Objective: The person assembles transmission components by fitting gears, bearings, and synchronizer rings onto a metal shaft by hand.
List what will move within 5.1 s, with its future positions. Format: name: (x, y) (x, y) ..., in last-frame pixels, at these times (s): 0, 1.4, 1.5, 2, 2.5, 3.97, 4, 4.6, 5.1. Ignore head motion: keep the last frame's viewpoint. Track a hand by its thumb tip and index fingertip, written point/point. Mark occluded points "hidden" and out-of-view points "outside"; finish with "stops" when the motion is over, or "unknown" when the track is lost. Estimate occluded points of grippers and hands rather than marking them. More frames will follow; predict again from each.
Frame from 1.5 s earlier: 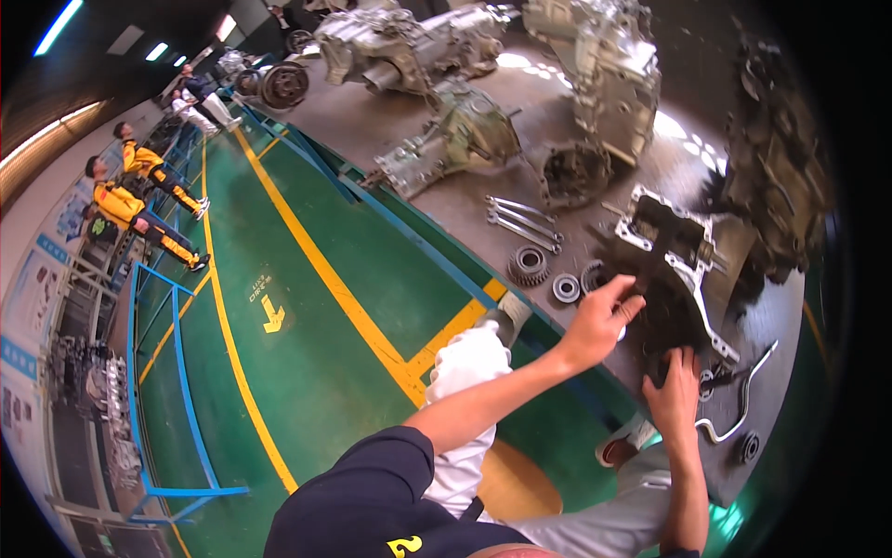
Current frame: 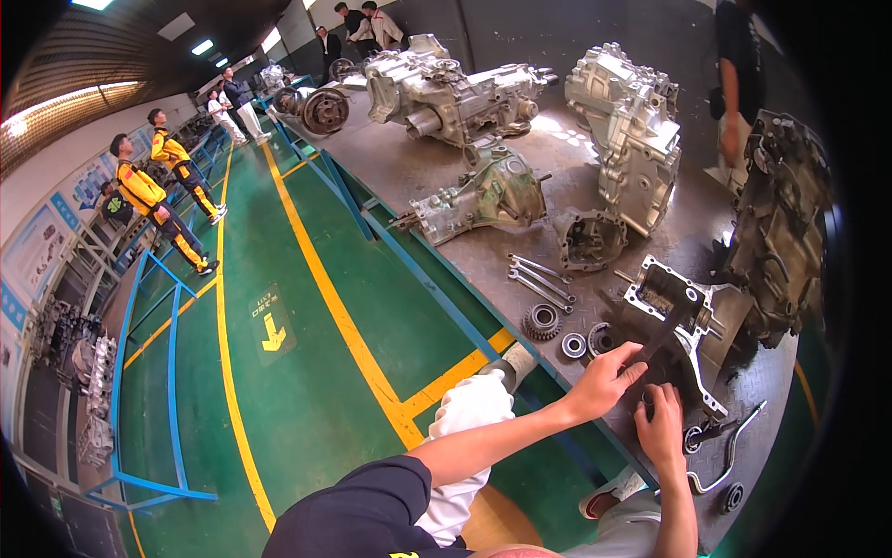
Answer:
left hand: (645, 367)/(644, 353) (644, 367)/(644, 354) (644, 368)/(645, 355) (644, 368)/(644, 355) (645, 367)/(644, 353) (635, 382)/(642, 357) (634, 384)/(641, 359) (626, 391)/(635, 366) (623, 395)/(631, 369)
right hand: (642, 406)/(649, 390) (650, 403)/(656, 393) (652, 403)/(656, 389) (651, 402)/(654, 387) (666, 393)/(671, 379) (641, 375)/(655, 350) (640, 377)/(654, 352) (639, 384)/(649, 353) (636, 390)/(645, 355)

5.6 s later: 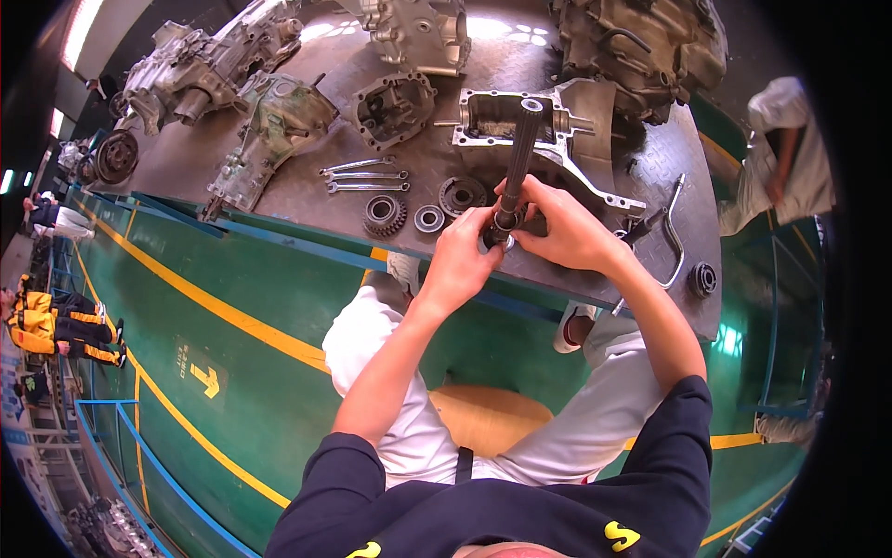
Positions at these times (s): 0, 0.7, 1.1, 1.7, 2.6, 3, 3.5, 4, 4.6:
left hand: (500, 246)/(499, 210) (499, 247)/(492, 204) (501, 248)/(494, 201) (506, 247)/(500, 204) (482, 236)/(475, 198) (490, 246)/(487, 214) (484, 245)/(480, 222) stops
right hand: (520, 236)/(503, 191) (514, 243)/(505, 203) (513, 243)/(503, 204) (507, 235)/(511, 211) (500, 225)/(506, 210) stops

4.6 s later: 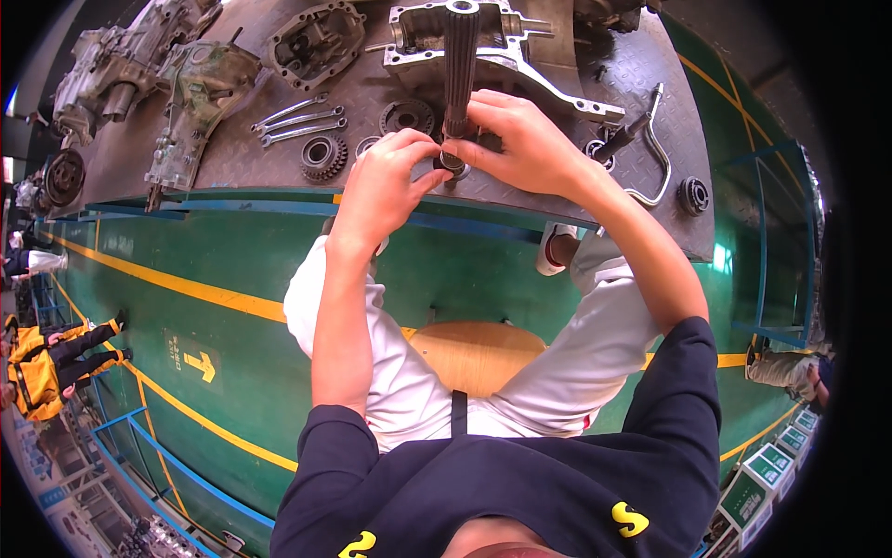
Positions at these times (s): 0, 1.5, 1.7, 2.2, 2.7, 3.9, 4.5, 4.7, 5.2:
splined metal shaft: (459, 81) (424, 77) (422, 72) (418, 75) (449, 109) (486, 88) (490, 79) stops
left hand: (444, 175)/(435, 149) (438, 173)/(434, 144) (436, 169)/(430, 136) (447, 170)/(438, 126) (446, 174)/(428, 125) (469, 174)/(466, 121) (478, 164)/(470, 117) (478, 161)/(468, 117) (478, 159)/(464, 137)
right hand: (459, 147)/(456, 130) (443, 143)/(455, 126) (441, 143)/(446, 124) (439, 146)/(444, 125) (444, 148)/(459, 124) (475, 139)/(470, 125) (474, 134)/(476, 119) stops

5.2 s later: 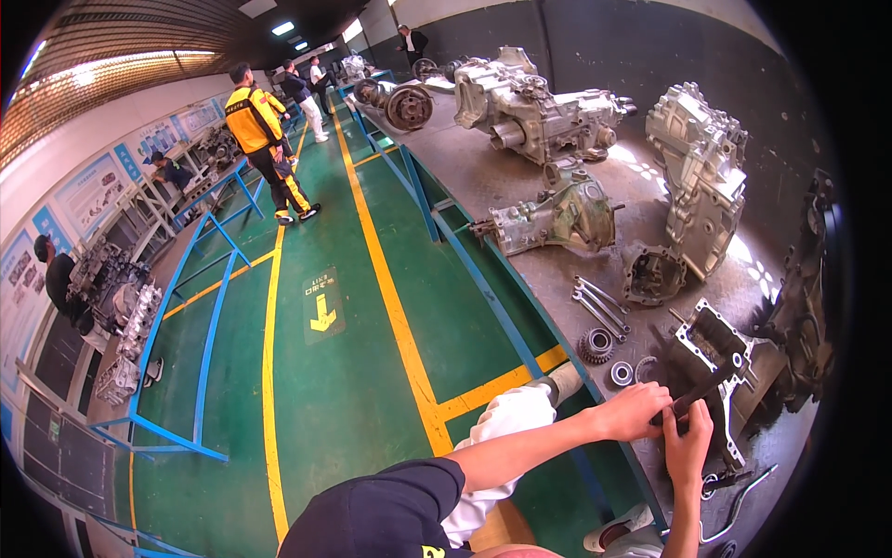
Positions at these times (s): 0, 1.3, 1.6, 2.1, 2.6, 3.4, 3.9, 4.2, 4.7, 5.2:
splined metal shaft: (701, 389) (702, 389) (702, 388) (702, 388) (699, 391) (685, 379) (672, 365) (673, 366) (673, 364) (679, 367)
toothed steel gear: hidden hidden hidden hidden (671, 447) (671, 447) (671, 447) (672, 457) (670, 457) (731, 419)
right hand: (669, 415)/(679, 412) (669, 414)/(677, 409) (668, 415)/(677, 409) (669, 422)/(678, 414) (666, 455)/(675, 431) (655, 474)/(674, 441) (654, 463)/(676, 433) (665, 476)/(683, 443) (653, 479)/(679, 440) (709, 433)/(743, 388)

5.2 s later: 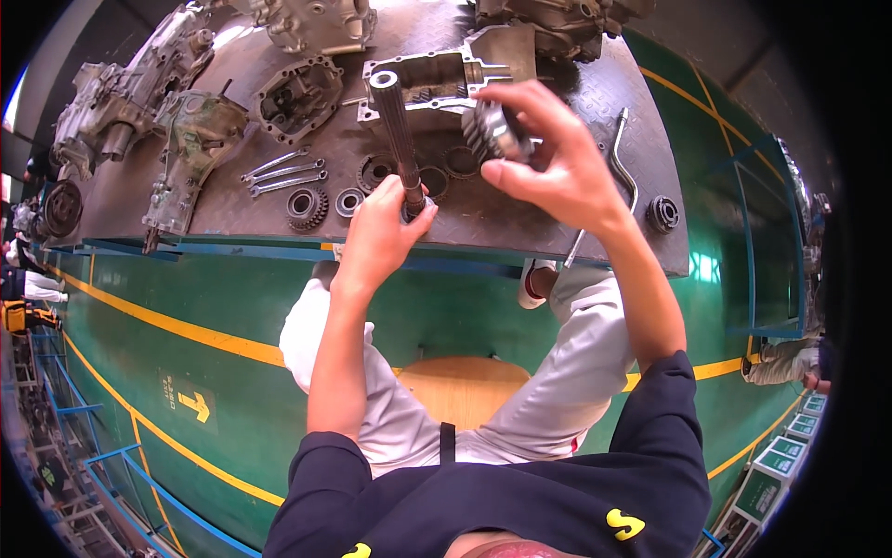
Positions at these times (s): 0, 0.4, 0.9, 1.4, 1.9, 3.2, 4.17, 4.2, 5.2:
splined metal shaft: (400, 139) (421, 156) (412, 143) (397, 149) (417, 151) (421, 138) (424, 156) (420, 160) (440, 130)
toothed steel gear: (498, 135) (395, 71) (411, 184) (419, 210) (431, 217) (428, 210) (422, 216) (419, 218) hidden
left hand: (431, 208)/(417, 192) (435, 207)/(420, 193) (422, 232)/(423, 177) (403, 142)/(412, 111) (416, 163)/(442, 117) (429, 157)/(420, 114) (429, 156)/(424, 108) (427, 156)/(422, 107) (449, 148)/(442, 94)
right hand: (489, 170)/(481, 92) (405, 111)/(376, 30) (422, 214)/(398, 154) (431, 237)/(420, 190) (444, 245)/(432, 198) (447, 236)/(433, 174) (469, 210)/(480, 208) (465, 204)/(471, 198) (489, 249)/(475, 219)

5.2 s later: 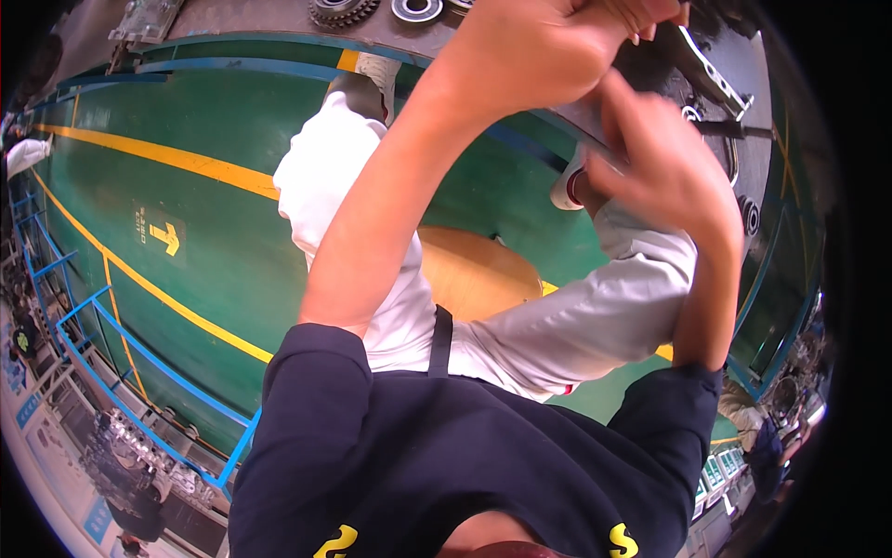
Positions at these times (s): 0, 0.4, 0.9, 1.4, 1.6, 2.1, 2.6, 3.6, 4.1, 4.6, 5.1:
toothed steel gear: hidden hidden (611, 50) (578, 15) (541, 6) outside (518, 0) (528, 7) (537, 10) stops
brass synchronizer ring: hidden hidden (545, 26) (545, 26) (545, 26) (545, 26) (545, 26) (545, 26) (532, 27) (562, 39) (585, 51)
brass synchronizer ring: hidden hidden (600, 21) (600, 21) (596, 20) (594, 23) (592, 38) (594, 71) (592, 80) stops
right hand: (601, 144)/(598, 98) (599, 80)/(599, 34) (576, 153)/(588, 138) (555, 75)/(552, 38) (571, 68)/(571, 33) (576, 53)/(582, 44) (575, 65)/(586, 54) (570, 109)/(585, 30) (563, 67)/(551, 40) (567, 77)/(573, 59) (583, 71)/(594, 57)

